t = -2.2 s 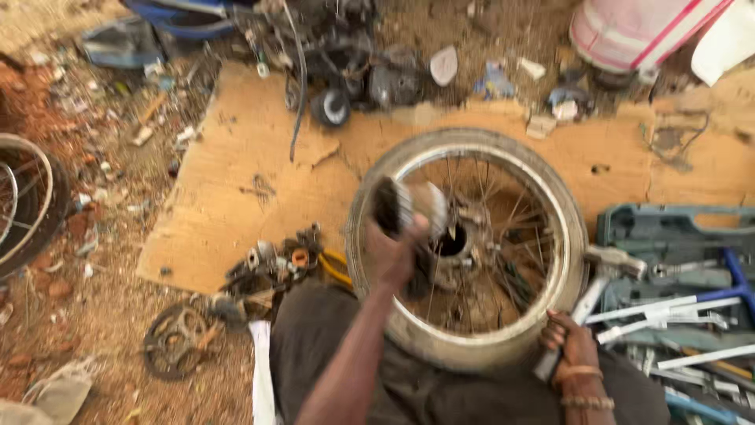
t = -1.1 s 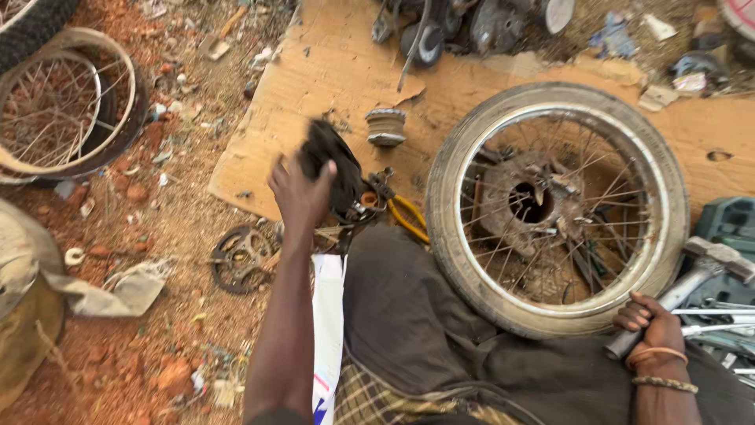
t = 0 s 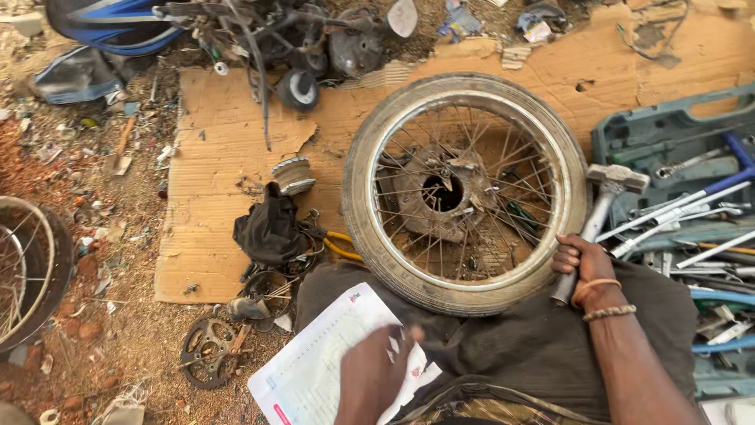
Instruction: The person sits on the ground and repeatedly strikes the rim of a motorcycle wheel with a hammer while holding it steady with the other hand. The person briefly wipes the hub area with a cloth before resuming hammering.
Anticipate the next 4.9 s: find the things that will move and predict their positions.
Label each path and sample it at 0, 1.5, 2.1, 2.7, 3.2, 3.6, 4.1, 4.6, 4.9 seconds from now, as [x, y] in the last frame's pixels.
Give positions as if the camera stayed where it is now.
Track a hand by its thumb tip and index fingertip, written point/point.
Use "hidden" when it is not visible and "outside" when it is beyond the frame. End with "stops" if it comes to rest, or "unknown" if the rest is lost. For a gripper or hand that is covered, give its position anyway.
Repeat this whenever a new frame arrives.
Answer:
steel hammer: [599, 213] [596, 211] [600, 209] [502, 236] [546, 216] [636, 182] [570, 207] [524, 204] [519, 216]
left hand: [408, 331]/[393, 337] [438, 53]/[404, 50] [405, 215]/[361, 200] [385, 213]/[337, 208] stops
right hand: [561, 237]/[574, 242] [558, 233]/[569, 241] [560, 236]/[569, 243] [500, 269]/[503, 279] [538, 257]/[529, 265] [589, 256]/[569, 273] [551, 269]/[543, 282] [530, 264]/[529, 283] [516, 253]/[514, 262]

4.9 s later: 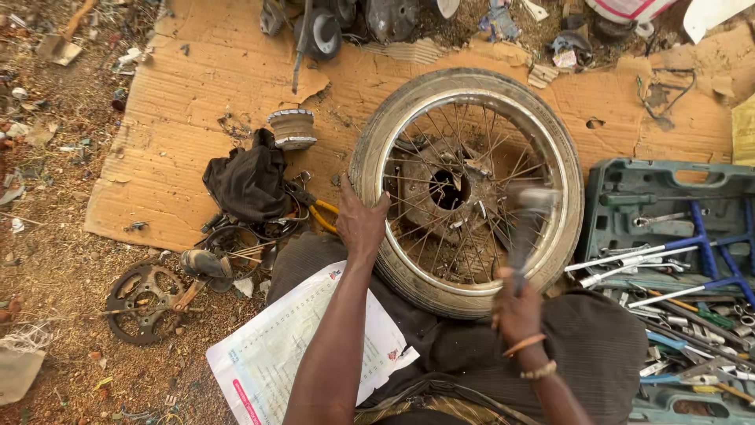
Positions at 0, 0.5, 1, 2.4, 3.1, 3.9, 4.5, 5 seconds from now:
steel hammer: [525, 234] [561, 251] [588, 240] [576, 224] [691, 255] [623, 301] [597, 329] [581, 317]
left hand: [387, 196]/[338, 176] [387, 197]/[340, 177] [387, 195]/[339, 178] [390, 196]/[341, 177] [388, 194]/[339, 177] [485, 274]/[504, 276] [474, 236]/[482, 226] [470, 233]/[474, 232]
right hand: [514, 268]/[508, 276] [527, 281]/[522, 292] [543, 277]/[530, 293] [559, 291]/[543, 301] [585, 293]/[565, 288] [606, 351]/[590, 362] [584, 361]/[566, 372] [562, 350]/[551, 357]

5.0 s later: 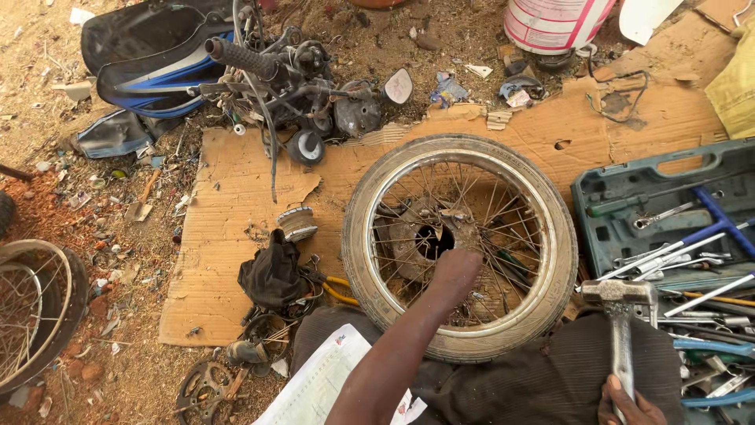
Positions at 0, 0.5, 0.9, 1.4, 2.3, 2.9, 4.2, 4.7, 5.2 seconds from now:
steel hammer: [621, 336] [615, 330] [619, 330] [549, 318] [470, 293] [491, 286] [492, 284] [483, 293] [468, 314]
left hand: [466, 272]/[470, 270] [426, 57]/outside [381, 202]/[345, 182] [377, 253]/[338, 262] [372, 254]/[344, 257] [372, 251]/[341, 253] [372, 253]/[348, 258] stops
right hand: [611, 379]/[602, 389] [603, 361]/[597, 363] [610, 371]/[604, 379] [544, 366]/[541, 383] [486, 338]/[494, 360] [495, 325]/[501, 343] [505, 335]/[510, 347] [494, 336]/[501, 351] [475, 344]/[491, 364]

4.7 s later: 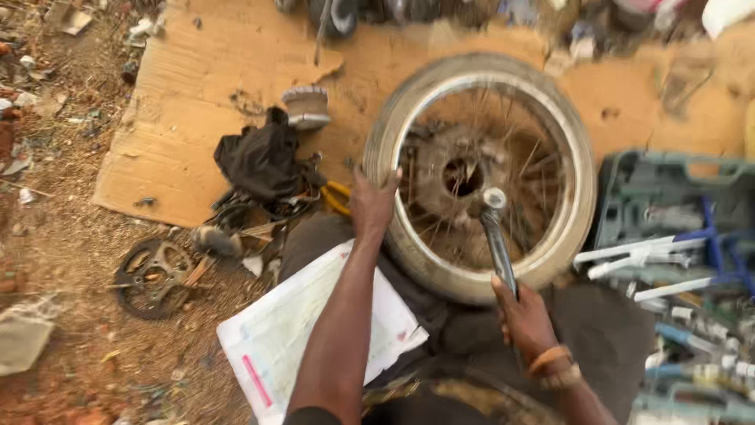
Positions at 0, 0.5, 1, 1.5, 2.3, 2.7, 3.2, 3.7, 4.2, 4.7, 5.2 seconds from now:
steel hammer: [497, 242] [476, 258] [679, 258] [613, 302] [613, 300] [613, 305] [608, 302] [568, 271] [496, 241] [497, 241] [560, 233]
left hand: [399, 171]/[361, 166] [401, 171]/[361, 168] [404, 174]/[376, 160] [456, 237]/[460, 228] [474, 242]/[498, 230] [484, 244]/[480, 243] [486, 213]/[483, 205] [400, 174]/[363, 140] [402, 176]/[349, 152] stops
right hand: [497, 285]/[497, 299] [476, 288]/[483, 308] [636, 317]/[609, 315] [599, 326]/[571, 336] [601, 330]/[574, 340] [602, 333]/[575, 343] [600, 330]/[573, 339] [555, 310]/[540, 323] [493, 272]/[491, 294] [489, 274]/[491, 294] [569, 275]/[534, 273]

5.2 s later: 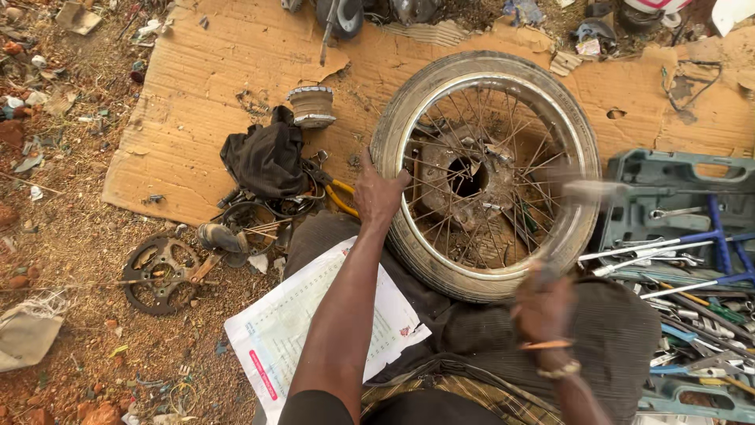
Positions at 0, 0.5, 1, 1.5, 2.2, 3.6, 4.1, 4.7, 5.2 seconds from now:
steel hammer: [566, 230] [710, 229] [595, 293] [568, 274] [584, 279] hidden hidden [524, 266] [523, 283]
spoked motorcycle wheel: [485, 177] [486, 177] [482, 186] [482, 186] [482, 187] [482, 193] stops
printed paper sheet: [321, 326] [321, 326] [321, 326] [321, 326] [321, 326] hidden [272, 262] [262, 258] [309, 289]
left hand: [406, 177]/[359, 150] [400, 172]/[364, 142] [471, 226]/[466, 223] outside [406, 147]/[357, 144] outside [268, 243]/[227, 238] [286, 263]/[268, 262] [343, 347]/[342, 336]
right hand: [576, 272]/[540, 270] [659, 278]/[629, 292] [575, 324]/[571, 339] [547, 312]/[544, 315] [561, 309]/[557, 321] unknown

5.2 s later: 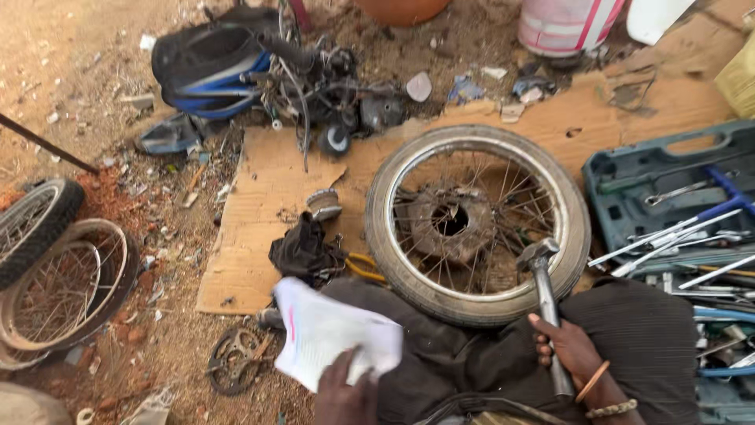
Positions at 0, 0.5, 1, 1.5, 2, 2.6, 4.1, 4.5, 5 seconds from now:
steel hammer: [544, 292] [550, 294] [553, 298] [549, 296] [555, 298] [560, 298] [570, 297] [567, 293] [503, 209]
spoked motorcycle wheel: [478, 226] [478, 226] [478, 226] [478, 226] [478, 226] [478, 226] [462, 198] [469, 208] [470, 210]
printed paper sheet: [336, 334] [375, 367] [371, 390] [402, 346] stops
left hand: [368, 379]/[367, 369] outside [421, 395]/[410, 349] [424, 268]/[416, 254] [422, 232]/[419, 227] [460, 215]/[447, 210] [400, 198]/[382, 187] [392, 199]/[378, 195] [395, 203]/[379, 201]
right hand: [531, 316]/[538, 329] [540, 318]/[544, 327] [544, 321]/[551, 331] [540, 320]/[548, 333] [548, 324]/[557, 335] [551, 332]/[564, 340] [559, 334]/[569, 340] [556, 332]/[567, 337] [502, 247]/[502, 258]

